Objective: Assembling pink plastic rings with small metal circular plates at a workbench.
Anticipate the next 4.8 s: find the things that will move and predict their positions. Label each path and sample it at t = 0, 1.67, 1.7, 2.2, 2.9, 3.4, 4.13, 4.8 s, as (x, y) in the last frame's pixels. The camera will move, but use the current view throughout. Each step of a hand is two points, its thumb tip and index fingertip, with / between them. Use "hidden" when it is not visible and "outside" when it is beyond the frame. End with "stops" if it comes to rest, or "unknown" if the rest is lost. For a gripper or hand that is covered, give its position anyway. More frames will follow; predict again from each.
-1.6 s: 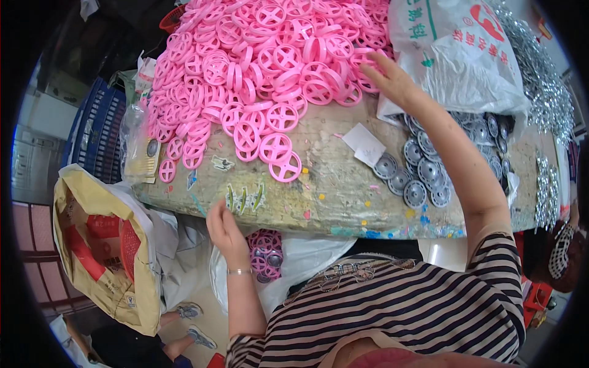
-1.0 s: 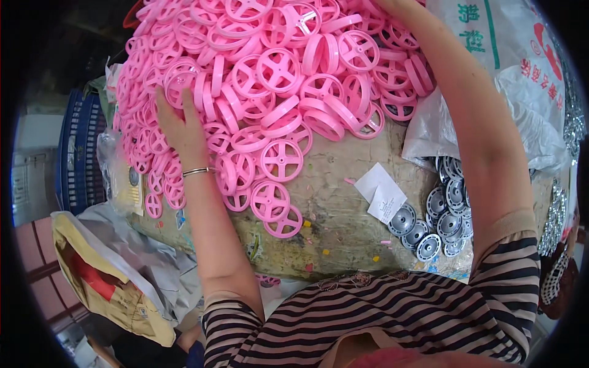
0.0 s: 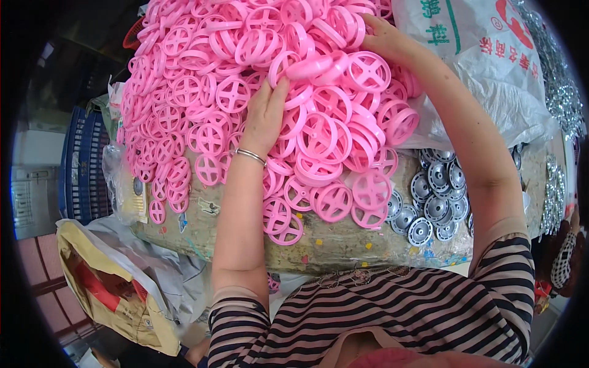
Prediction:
heap of pink plastic rings: (327, 87) (338, 161) stops
pink plastic ring: hidden (354, 235) (354, 235) (350, 234) (358, 238) (356, 255) (270, 277) hidden
round metal plate: hidden (394, 196) (393, 194) (399, 202) (358, 239) (354, 259) (274, 279) hidden
pink plastic ring: hidden (394, 186) (394, 186) (394, 186) (394, 186) (394, 186) (397, 181) (362, 282)
left hand: (282, 80)/(279, 68) (341, 236)/(349, 218) (341, 236)/(349, 218) (347, 239)/(350, 218) (350, 245)/(356, 223) (369, 273)/(351, 232) (265, 276)/(262, 262) (360, 273)/(359, 253)
right hand: (348, 36)/(346, 18) (386, 206)/(398, 178) (385, 206)/(397, 176) (401, 211)/(400, 188) (361, 240)/(363, 225) (359, 255)/(354, 241) (388, 190)/(403, 160) (369, 282)/(360, 269)

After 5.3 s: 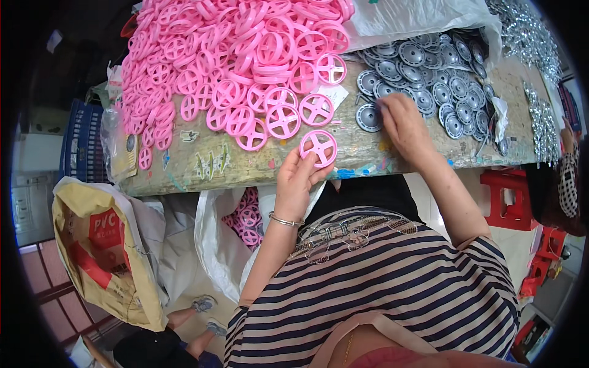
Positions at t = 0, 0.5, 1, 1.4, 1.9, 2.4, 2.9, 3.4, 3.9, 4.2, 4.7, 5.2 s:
pink plastic ring: (318, 148) (320, 146) (272, 180) (248, 203) hidden hidden hidden hidden hidden hidden hidden hidden
round metal plate: hidden (321, 147) (272, 180) (249, 204) hidden hidden hidden hidden hidden hidden hidden hidden
pink plastic ring: (316, 109) (316, 109) (316, 109) (319, 110) (319, 168) (318, 135) (321, 136) (256, 191) hidden hidden hidden hidden
round metal plate: (370, 117) (370, 117) (370, 117) (370, 117) (370, 117) (359, 113) (319, 137) (256, 191) hidden hidden hidden hidden
pink plastic ring: (330, 69) (330, 69) (330, 69) (330, 69) (330, 69) (330, 69) (330, 69) (331, 69) (311, 128) (315, 135) (314, 135) (318, 138)
round metal plate: hidden hidden hidden hidden hidden hidden hidden hidden hidden (384, 69) (333, 117) (320, 138)
left hand: (311, 153)/(315, 141) (318, 154)/(317, 135) (253, 183)/(256, 171) (230, 204)/(241, 200) (305, 167)/(308, 154) (305, 134)/(313, 122) (315, 142)/(314, 121) (244, 192)/(244, 182) (289, 161)/(284, 141) (305, 137)/(311, 124) (308, 141)/(309, 122) (312, 142)/(313, 123)
right hand: (386, 111)/(383, 99) (328, 142)/(325, 130) (321, 129)/(323, 109) (319, 124)/(323, 87) (326, 183)/(319, 142) (361, 123)/(365, 103) (326, 138)/(324, 125) (328, 84)/(337, 58) (317, 143)/(315, 101) (379, 83)/(383, 64) (341, 116)/(334, 97) (324, 141)/(321, 130)

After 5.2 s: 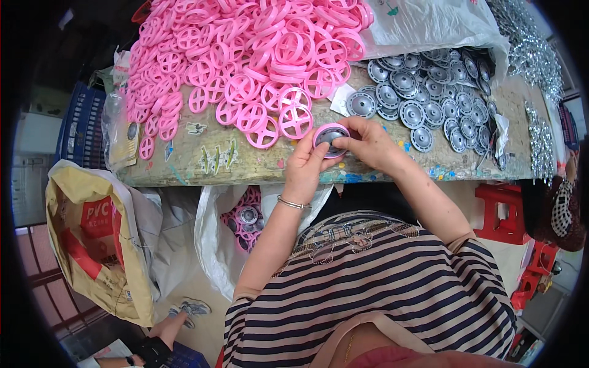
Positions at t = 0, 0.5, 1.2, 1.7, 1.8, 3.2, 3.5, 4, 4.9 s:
pink plastic ring: (331, 141) (324, 147) (259, 186) hidden hidden hidden hidden hidden hidden
round metal plate: (331, 142) (323, 152) (263, 189) hidden hidden hidden hidden hidden hidden
pink plastic ring: (295, 121) (295, 121) (295, 121) (311, 138) (315, 151) (288, 168) (249, 221) hidden hidden
round metal plate: (362, 105) (362, 105) (362, 105) (362, 105) (362, 105) (288, 168) (250, 221) hidden hidden
pink plastic ring: (294, 101) (294, 101) (294, 101) (294, 101) (294, 101) (294, 101) (298, 104) (321, 137) (320, 133)
left hand: (324, 145)/(325, 126) (337, 156)/(311, 118) (254, 184)/(253, 171) (278, 175)/(271, 158) (309, 156)/(302, 138) (271, 168)/(273, 157) (226, 215)/(224, 209) (311, 137)/(316, 128) (314, 139)/(316, 121)
right hand: (335, 145)/(332, 133) (328, 151)/(325, 145) (301, 141)/(304, 107) (312, 151)/(306, 112) (318, 164)/(312, 125) (317, 128)/(321, 115) (297, 122)/(295, 84) (345, 128)/(344, 123) (332, 133)/(327, 108)

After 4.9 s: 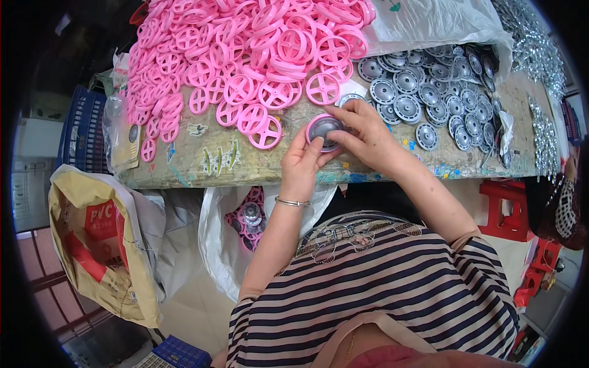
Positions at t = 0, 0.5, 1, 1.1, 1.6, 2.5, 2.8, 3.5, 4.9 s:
pink plastic ring: (324, 132) (325, 139) (254, 216) hidden hidden hidden hidden hidden hidden
round metal plate: (326, 134) (325, 141) (256, 217) hidden hidden hidden hidden hidden hidden
pink plastic ring: (323, 89) (323, 89) (329, 87) (328, 87) (328, 133) (323, 143) (310, 157) hidden hidden
round metal plate: (352, 102) (352, 102) (353, 104) (353, 104) (355, 106) (325, 141) (312, 155) hidden hidden
pink plastic ring: hidden hidden hidden hidden (332, 69) (332, 69) (332, 69) (324, 130) (326, 146)
round metal plate: hidden hidden hidden hidden hidden (370, 106) (370, 106) (370, 106) (326, 147)
left hand: (318, 138)/(320, 119) (316, 143)/(319, 127) (229, 210)/(220, 203) (239, 202)/(225, 191) (318, 134)/(321, 128) (327, 148)/(324, 126) (300, 159)/(299, 143) (297, 153)/(297, 136) (315, 149)/(319, 133)
right hand: (336, 132)/(331, 107) (328, 140)/(329, 133) (320, 101)/(327, 70) (319, 99)/(327, 77) (353, 110)/(356, 92) (330, 138)/(334, 130) (329, 128)/(332, 119) (323, 148)/(322, 101) (333, 137)/(330, 133)

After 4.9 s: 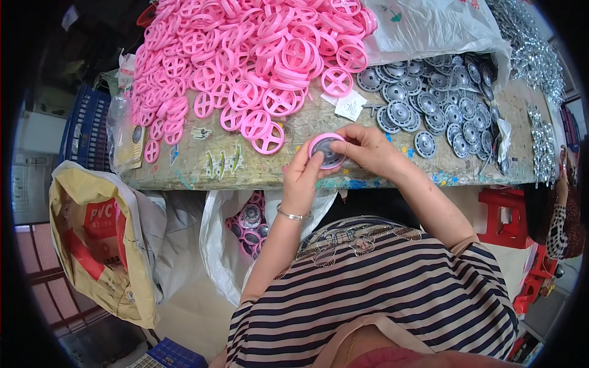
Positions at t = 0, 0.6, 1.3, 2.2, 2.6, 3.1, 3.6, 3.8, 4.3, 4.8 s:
pink plastic ring: (337, 82) (326, 97) (323, 139) (329, 144) (316, 157) hidden hidden hidden hidden hidden
round metal plate: hidden hidden (401, 100) (329, 146) (317, 158) hidden hidden hidden hidden hidden
pink plastic ring: hidden hidden hidden hidden hidden (289, 75) (309, 145) (322, 146) (329, 142) (329, 143)
round metal plate: hidden hidden hidden (388, 117) (388, 117) (388, 117) (388, 117) (388, 117) (382, 106) (332, 142)
left hand: (316, 155)/(320, 139) (259, 193)/(251, 179) (313, 144)/(319, 133) (318, 147)/(325, 132) (306, 158)/(314, 146) (231, 220)/(231, 217) (311, 148)/(308, 128) (327, 144)/(327, 134) (326, 147)/(329, 138) (332, 154)/(314, 123)
right hand: (334, 143)/(331, 139) (335, 102)/(341, 101) (391, 108)/(396, 93) (333, 144)/(329, 129) (326, 151)/(322, 143) (292, 80)/(295, 67) (324, 151)/(322, 144) (368, 134)/(367, 122) (386, 113)/(381, 102) (342, 141)/(334, 121)

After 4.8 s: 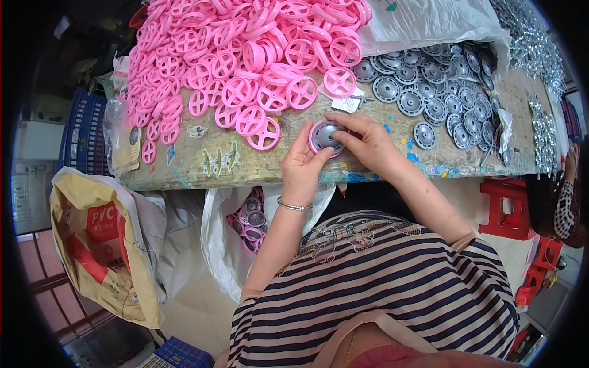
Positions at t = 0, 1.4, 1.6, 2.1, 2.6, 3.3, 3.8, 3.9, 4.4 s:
pink plastic ring: (301, 92) (316, 85) (312, 144) (332, 133) (333, 131) (244, 217) hidden hidden hidden
round metal plate: (387, 89) (387, 89) (387, 89) (387, 86) (334, 133) (245, 217) hidden hidden hidden
pink plastic ring: (263, 133) (263, 133) (263, 133) (263, 133) (263, 133) (264, 133) (310, 147) (318, 140) (334, 138)
left hand: (328, 149)/(309, 118) (249, 196)/(241, 182) (303, 148)/(305, 131) (324, 130)/(318, 127) (327, 139)/(327, 120) (231, 214)/(229, 209) (315, 149)/(297, 126) (326, 143)/(316, 125) (330, 140)/(331, 131)
right hand: (338, 135)/(330, 115) (306, 107)/(315, 74) (317, 162)/(311, 115) (387, 89)/(394, 73) (339, 130)/(334, 116) (278, 149)/(275, 136) (323, 147)/(319, 145) (350, 125)/(345, 120) (382, 69)/(389, 51)

